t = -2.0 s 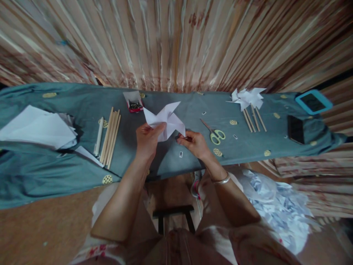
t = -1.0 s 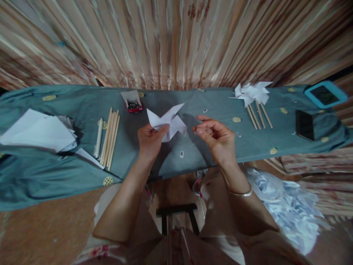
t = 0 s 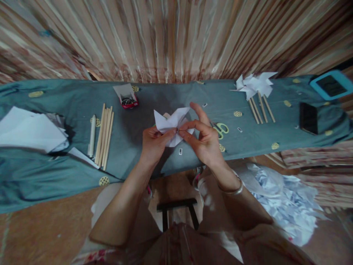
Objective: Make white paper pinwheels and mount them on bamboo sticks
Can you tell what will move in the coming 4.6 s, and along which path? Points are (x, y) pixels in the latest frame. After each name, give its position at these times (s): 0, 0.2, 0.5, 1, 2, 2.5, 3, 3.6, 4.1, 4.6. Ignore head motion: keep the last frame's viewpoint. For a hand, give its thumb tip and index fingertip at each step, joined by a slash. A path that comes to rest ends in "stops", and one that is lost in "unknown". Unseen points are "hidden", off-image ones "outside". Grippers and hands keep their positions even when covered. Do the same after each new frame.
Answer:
left hand: (177, 130)/(174, 127) (177, 131)/(174, 127) (177, 130)/(174, 128) (177, 130)/(175, 128) (179, 131)/(175, 128) (179, 131)/(175, 126) (182, 132)/(175, 126) (183, 131)/(176, 126) (184, 132)/(177, 131) (181, 130)/(176, 132)
right hand: (178, 132)/(181, 132) (179, 132)/(180, 131) (179, 133)/(180, 132) (178, 133)/(180, 132) (178, 133)/(180, 132) (177, 132)/(179, 132) (177, 131)/(180, 131) (178, 131)/(180, 119) (180, 132)/(179, 129) (178, 132)/(178, 128)

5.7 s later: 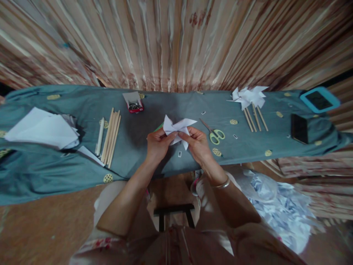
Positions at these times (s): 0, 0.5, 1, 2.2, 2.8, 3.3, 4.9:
white paper pinwheel: (178, 130) (178, 131) (178, 130) (178, 130) (179, 130) (186, 130) (189, 152)
small metal thumbtack: hidden (178, 132) (178, 131) (178, 132) (179, 132) (186, 131) hidden
left hand: (178, 133)/(176, 132) (177, 133)/(176, 133) (178, 132)/(177, 131) (182, 134)/(177, 134) (181, 133)/(177, 133) (130, 127)/(132, 123) (174, 160)/(172, 163)
right hand: (178, 133)/(179, 132) (178, 134)/(179, 133) (178, 132)/(180, 131) (178, 133)/(180, 135) (180, 132)/(179, 135) (188, 131)/(187, 132) (194, 153)/(190, 150)

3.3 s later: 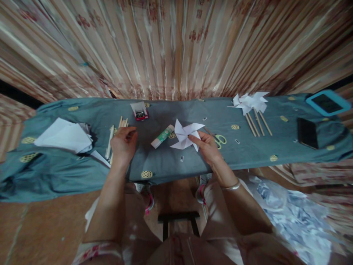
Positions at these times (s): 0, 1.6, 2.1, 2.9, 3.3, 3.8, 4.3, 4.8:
white paper pinwheel: (186, 135) (189, 156) (186, 176) (184, 166) stops
bamboo stick: hidden (170, 183) (183, 180) (182, 181) stops
left hand: (136, 133)/(138, 129) (175, 163)/(174, 166) (185, 178)/(185, 183) unknown
right hand: (188, 137)/(188, 138) (193, 156)/(191, 154) (192, 174)/(190, 173) (191, 166)/(187, 165) stops

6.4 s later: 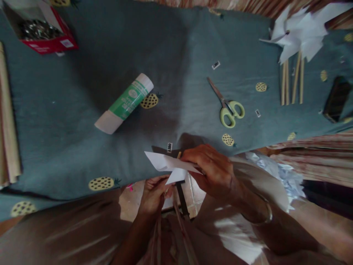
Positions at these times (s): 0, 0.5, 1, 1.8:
white paper pinwheel: (174, 166) (174, 165) (175, 158) (172, 152)
bamboo stick: (169, 185) (169, 185) (169, 193) (172, 207)
left hand: (175, 181)/(174, 179) (176, 180)/(173, 176) (177, 183)/(174, 179) (183, 195)/(176, 181)
right hand: (185, 166)/(180, 163) (186, 165)/(179, 162) (181, 156)/(177, 156) (178, 150)/(180, 149)

